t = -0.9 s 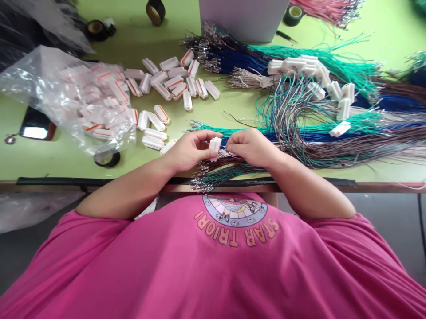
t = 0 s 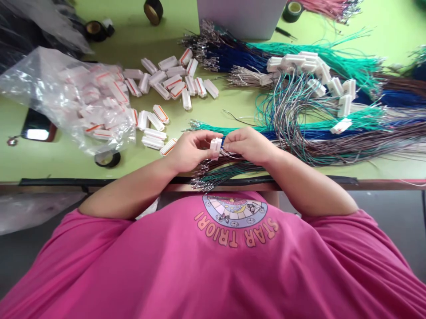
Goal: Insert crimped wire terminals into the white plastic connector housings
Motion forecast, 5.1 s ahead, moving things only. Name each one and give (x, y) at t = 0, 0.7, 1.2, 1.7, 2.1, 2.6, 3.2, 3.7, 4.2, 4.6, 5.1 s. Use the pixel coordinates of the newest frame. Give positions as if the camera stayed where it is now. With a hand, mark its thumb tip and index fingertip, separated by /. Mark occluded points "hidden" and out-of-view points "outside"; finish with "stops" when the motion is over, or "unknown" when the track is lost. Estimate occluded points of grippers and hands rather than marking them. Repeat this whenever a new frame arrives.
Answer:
white plastic connector housing: (216, 148) (213, 146) (213, 140) hidden hidden hidden hidden hidden hidden hidden hidden
white plastic connector housing: hidden hidden hidden hidden hidden hidden hidden hidden (190, 139) (213, 140) (213, 138)
left hand: (224, 156)/(221, 138) (222, 151)/(217, 137) (222, 150)/(217, 136) (204, 74)/(195, 49) (215, 79)/(198, 59) (183, 108)/(188, 100) (182, 110)/(194, 102) (173, 171)/(182, 166) (198, 142)/(201, 128) (215, 150)/(219, 121) (215, 143)/(219, 125)
right hand: (225, 147)/(227, 153) (227, 144)/(226, 151) (220, 144)/(221, 147) (297, 74)/(302, 90) (307, 83)/(309, 93) (241, 171)/(243, 172) (237, 169)/(240, 172) (234, 173)/(237, 175) (237, 177)/(226, 175) (225, 147)/(223, 150) (228, 141)/(224, 147)

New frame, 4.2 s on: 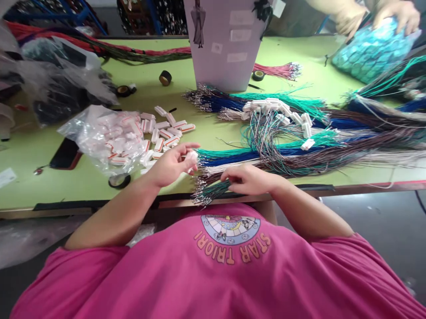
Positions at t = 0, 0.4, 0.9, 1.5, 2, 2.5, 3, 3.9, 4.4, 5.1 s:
white plastic connector housing: (191, 159) (209, 159) (209, 158) (213, 162) (209, 158) (209, 160) (210, 161) (206, 166) stops
left hand: (198, 161)/(200, 151) (211, 166)/(213, 146) (211, 161)/(213, 148) (216, 166)/(215, 150) (212, 166)/(211, 142) (213, 166)/(215, 146) (215, 168)/(216, 149) (209, 176)/(214, 159) (210, 177)/(215, 161) (211, 173)/(216, 157)
right hand: (230, 188)/(221, 187) (219, 164)/(217, 166) (220, 159)/(218, 165) (224, 155)/(224, 160) (221, 160)/(221, 163) (220, 164)/(223, 173) (221, 166)/(223, 172) (225, 171)/(226, 175) (241, 165)/(236, 169) (222, 167)/(218, 172)

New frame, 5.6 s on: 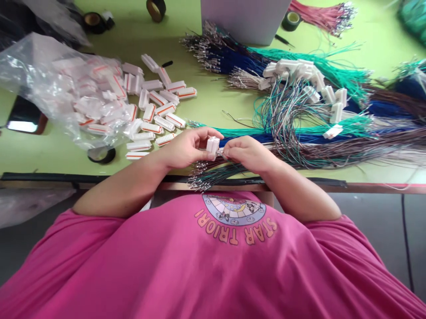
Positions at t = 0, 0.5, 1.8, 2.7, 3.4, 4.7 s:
white plastic connector housing: (212, 148) (213, 147) (208, 149) (214, 145) (212, 159) (213, 143)
left hand: (219, 161)/(221, 141) (220, 159)/(222, 139) (214, 161)/(219, 144) (221, 155)/(222, 138) (215, 166)/(220, 153) (219, 150)/(221, 133)
right hand: (225, 154)/(227, 161) (221, 149)/(221, 157) (240, 140)/(234, 141) (224, 149)/(222, 152) (233, 140)/(230, 143) (232, 144)/(229, 149)

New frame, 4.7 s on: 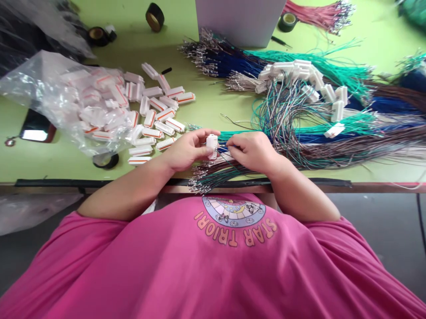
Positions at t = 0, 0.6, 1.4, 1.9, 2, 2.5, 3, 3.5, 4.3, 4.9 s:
white plastic connector housing: (212, 146) (213, 147) (212, 155) (213, 148) (214, 148) (213, 145) stops
left hand: (218, 152)/(219, 135) (220, 156)/(221, 139) (216, 161)/(219, 149) (215, 155)/(221, 141) (216, 155)/(220, 140) (216, 153)/(221, 139) (216, 152)/(219, 140) (220, 152)/(221, 137) (219, 152)/(221, 137) (219, 149)/(218, 135)
right hand: (231, 147)/(228, 151) (224, 151)/(224, 152) (238, 133)/(232, 133) (236, 134)/(234, 137) (238, 131)/(237, 134) (231, 139)/(232, 140) (234, 136)/(231, 136) (229, 145)/(222, 148) (228, 148)/(228, 154) (222, 152)/(223, 151)

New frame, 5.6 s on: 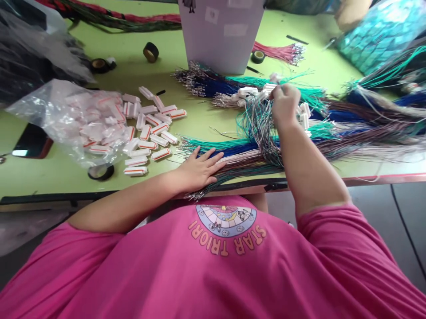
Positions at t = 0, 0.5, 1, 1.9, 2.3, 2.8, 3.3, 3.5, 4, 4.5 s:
white plastic connector housing: (275, 79) (260, 92) (260, 92) (260, 92) (260, 92) (260, 92) (260, 92) (260, 92) hidden hidden
white plastic connector housing: hidden hidden hidden (192, 139) (200, 152) (200, 152) (200, 151) (202, 153) (201, 160) (200, 163)
bunch of orange-striped white housings: hidden hidden hidden (180, 154) (187, 160) (187, 160) (191, 158) (192, 159) (190, 161) (188, 163)
left hand: (215, 179)/(227, 165) (162, 156)/(170, 140) (166, 148)/(173, 137) (190, 148)/(195, 133) (197, 161)/(206, 140) (202, 159)/(208, 140) (205, 159)/(205, 143) (207, 160)/(207, 144) (202, 169)/(208, 154) (202, 172)/(208, 156)
right hand: (275, 88)/(270, 99) (244, 159)/(242, 162) (232, 179)/(231, 182) (217, 180)/(212, 185) (210, 160)/(206, 165) (212, 156)/(211, 161) (208, 155)/(209, 160) (209, 155)/(209, 161) (221, 168)/(221, 172) (219, 164)/(218, 170)

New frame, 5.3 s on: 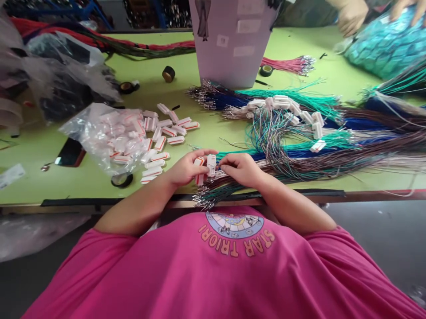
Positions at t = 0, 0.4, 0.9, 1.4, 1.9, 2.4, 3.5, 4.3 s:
left hand: (212, 171)/(217, 153) (212, 171)/(217, 153) (216, 172)/(218, 156) (217, 173)/(218, 158) (216, 173)/(216, 158) (213, 181)/(217, 167) (211, 172)/(217, 156) (217, 175)/(218, 162)
right hand: (222, 166)/(219, 169) (224, 167)/(225, 172) (221, 169)/(222, 173) (220, 171)/(221, 174) (219, 170)/(219, 174) (236, 169)/(236, 173) (226, 165)/(225, 170) (222, 169)/(222, 173)

